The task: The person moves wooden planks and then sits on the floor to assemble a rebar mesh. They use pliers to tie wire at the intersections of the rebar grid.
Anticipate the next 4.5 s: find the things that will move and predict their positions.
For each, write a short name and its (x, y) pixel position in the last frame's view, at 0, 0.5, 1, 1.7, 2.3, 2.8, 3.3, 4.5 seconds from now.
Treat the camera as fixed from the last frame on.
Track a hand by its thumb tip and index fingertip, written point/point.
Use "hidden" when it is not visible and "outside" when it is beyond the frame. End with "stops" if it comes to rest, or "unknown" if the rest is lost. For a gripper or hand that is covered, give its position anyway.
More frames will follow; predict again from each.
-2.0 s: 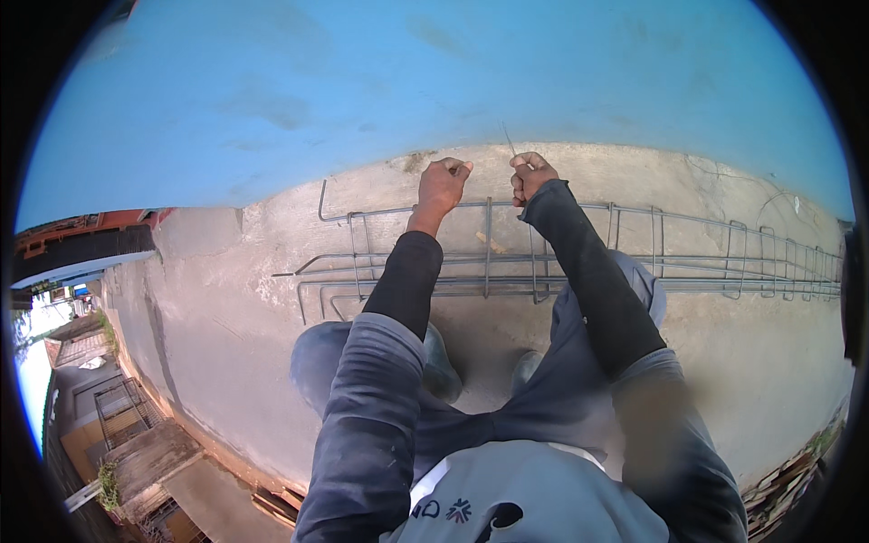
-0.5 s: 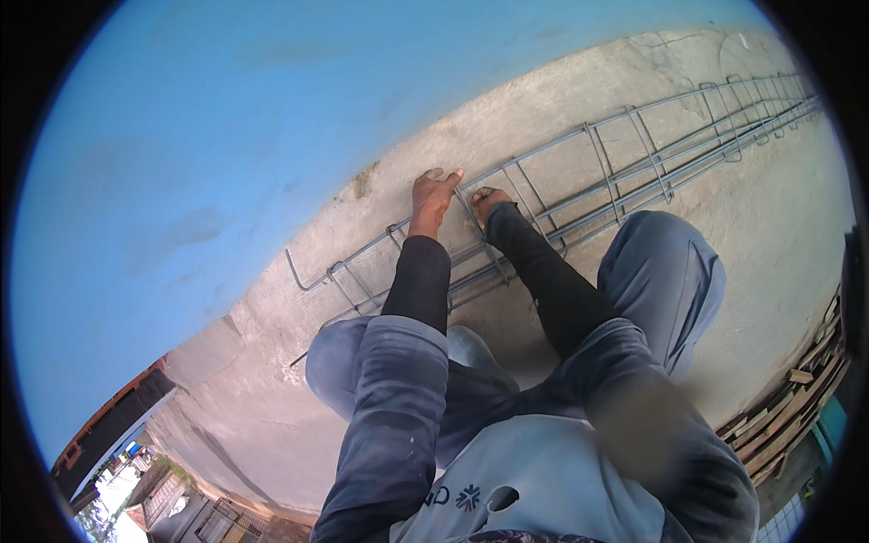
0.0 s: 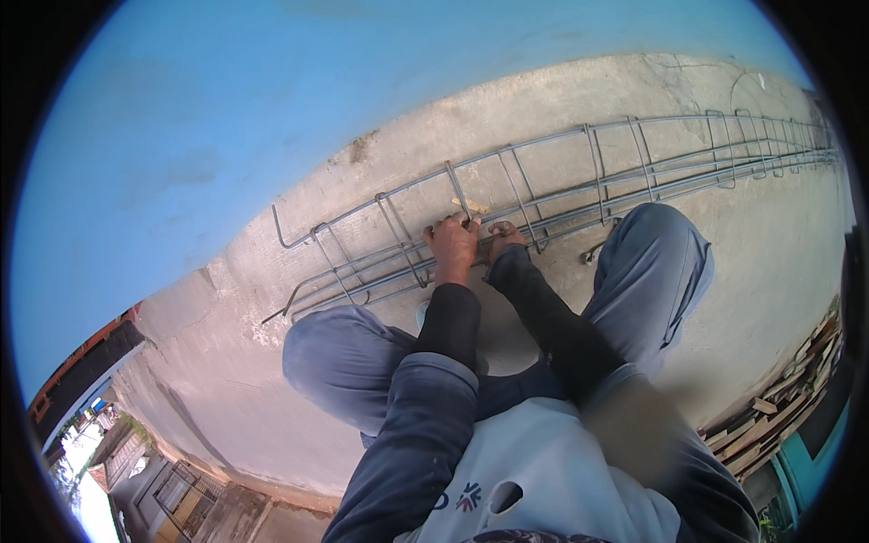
thin tie wire: (481, 225) (448, 240) (464, 228) (454, 225) (456, 227) (458, 232) (457, 238) (456, 243)
left hand: (468, 225)/(456, 227) (447, 230)/(440, 227) (465, 219)/(454, 215) (451, 214)/(448, 202) (448, 212)/(444, 211) (448, 224)/(448, 225) (446, 229)/(449, 230) (446, 235)/(453, 234)
right hand: (483, 231)/(480, 229) (451, 257)/(448, 253) (465, 229)/(462, 230) (454, 234)/(455, 236) (453, 231)/(458, 235) (452, 234)/(461, 237) (455, 232)/(458, 236) (455, 234)/(465, 231)

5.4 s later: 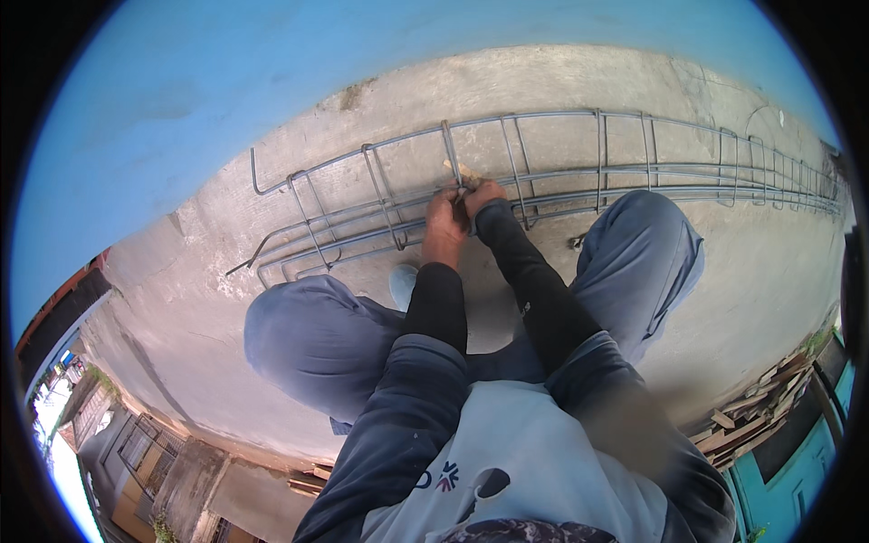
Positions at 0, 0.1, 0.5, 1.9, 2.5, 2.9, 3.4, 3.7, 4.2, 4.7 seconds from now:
left hand: (455, 189)/(457, 177) (454, 188)/(457, 176) (447, 180)/(444, 175) (453, 192)/(446, 187) (453, 171)/(446, 171) (454, 170)/(443, 169) (452, 177)/(443, 179) (452, 191)/(453, 204) (455, 195)/(455, 198) (460, 196)/(456, 197)

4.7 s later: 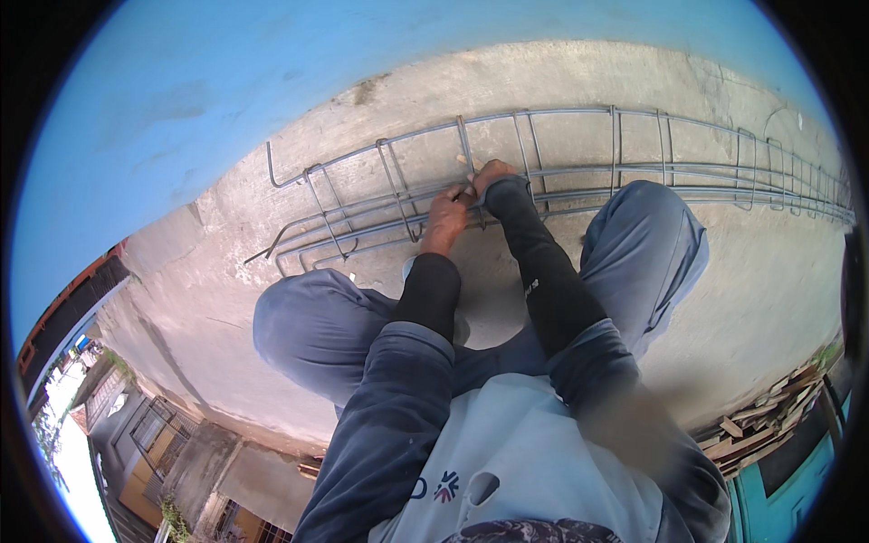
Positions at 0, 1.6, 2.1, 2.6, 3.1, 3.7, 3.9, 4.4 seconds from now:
left hand: (473, 190)/(470, 190) (465, 168)/(471, 167) (467, 186)/(468, 187) (469, 200)/(469, 177) (470, 193)/(467, 174) (468, 182)/(467, 180) (472, 193)/(470, 188) (463, 181)/(468, 182)
right hand: (467, 175)/(483, 181) (481, 184)/(488, 181) (484, 185)/(489, 185) (483, 186)/(488, 185) (487, 185)/(490, 184) (474, 186)/(482, 185) stops

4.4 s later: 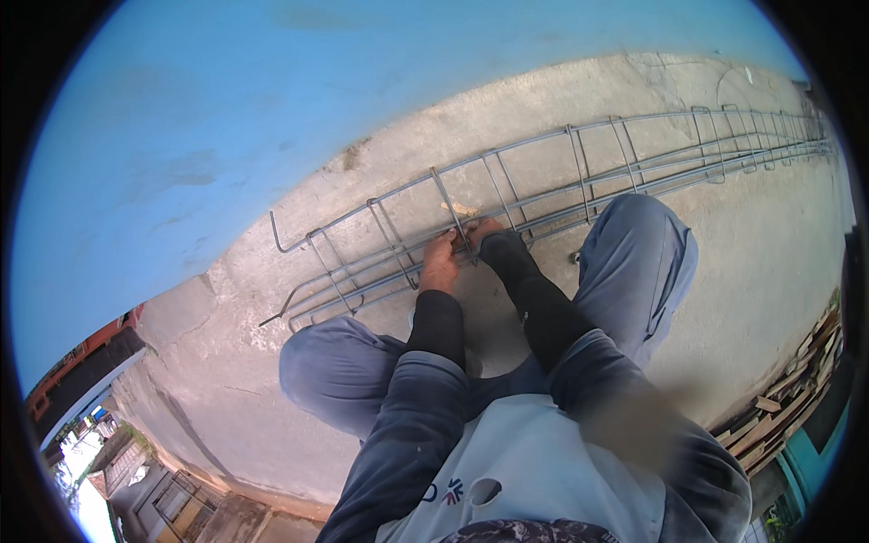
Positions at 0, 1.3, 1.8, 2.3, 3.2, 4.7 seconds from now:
thin tie wire: (460, 240) (458, 227) (448, 218) (474, 158) hidden hidden
left hand: (452, 228)/(457, 228) (453, 222)/(453, 223) (446, 213)/(446, 215) (446, 224)/(440, 225) (409, 190)/(403, 177) (295, 106)/(347, 87)
right hand: (464, 232)/(466, 230) (466, 227)/(475, 228) (452, 220)/(451, 215) (469, 162)/(469, 165) (618, 80)/(613, 66) (475, 174)/(466, 173)

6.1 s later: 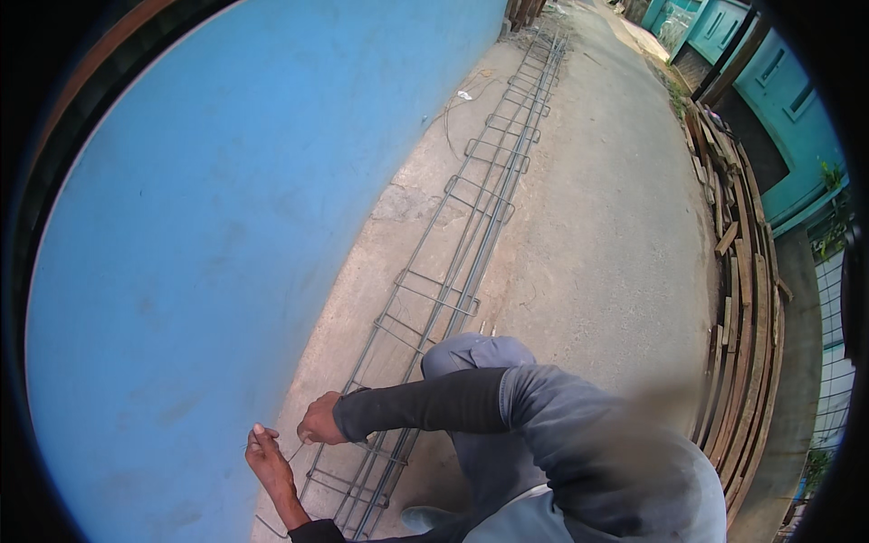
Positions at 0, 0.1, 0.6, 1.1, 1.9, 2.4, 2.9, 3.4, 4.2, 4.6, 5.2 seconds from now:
thin tie wire: (295, 452) (298, 431) (299, 415) (298, 433) (309, 433) (309, 400) (351, 397) (371, 426) (349, 423) (337, 421) (334, 424)
left hand: (254, 423)/(274, 440) (296, 427)/(306, 445) (283, 413)/(298, 412) (279, 431)/(283, 442) (266, 422)/(274, 431) (312, 407)/(326, 413) (325, 422)/(334, 405) (339, 410)/(336, 412) (325, 412)/(327, 415) (316, 410)/(319, 411) (308, 414)/(312, 412)
right hand: (312, 442)/(311, 439) (311, 430)/(313, 425) (296, 408)/(299, 410) (307, 416)/(307, 413) (314, 409)/(314, 403) (303, 391)/(301, 395) (325, 351)/(324, 357) (383, 417)/(382, 420) (349, 417)/(353, 421) (336, 421)/(351, 419) (335, 423)/(354, 421)

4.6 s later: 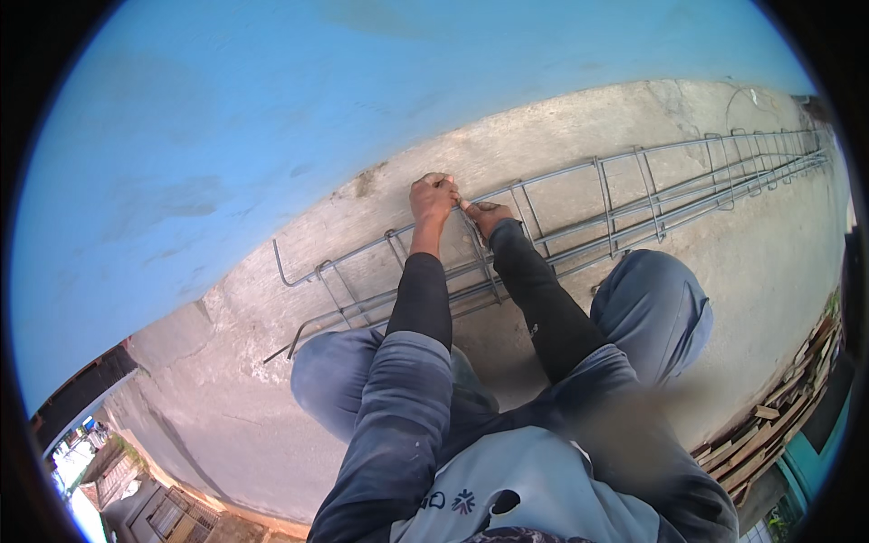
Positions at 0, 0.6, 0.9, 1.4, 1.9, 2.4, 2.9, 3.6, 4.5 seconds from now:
thin tie wire: (460, 204) (457, 204) (455, 205) (463, 223) (465, 225) (466, 222) (457, 206) (465, 200) (485, 194)
left hand: (453, 176)/(453, 179) (446, 174)/(449, 175) (438, 192)/(441, 194) (447, 219)/(451, 217) (455, 213)/(464, 212) (451, 212)/(459, 208) (450, 206)/(449, 205) (464, 198)/(457, 200) (479, 199)/(473, 201)
right hand: (461, 203)/(470, 213) (455, 204)/(470, 217) (458, 202)/(474, 218) (455, 206)/(466, 222) (452, 203)/(475, 211) (454, 201)/(476, 212) (450, 202)/(478, 213) (465, 209)/(486, 207) (498, 185)/(501, 185)

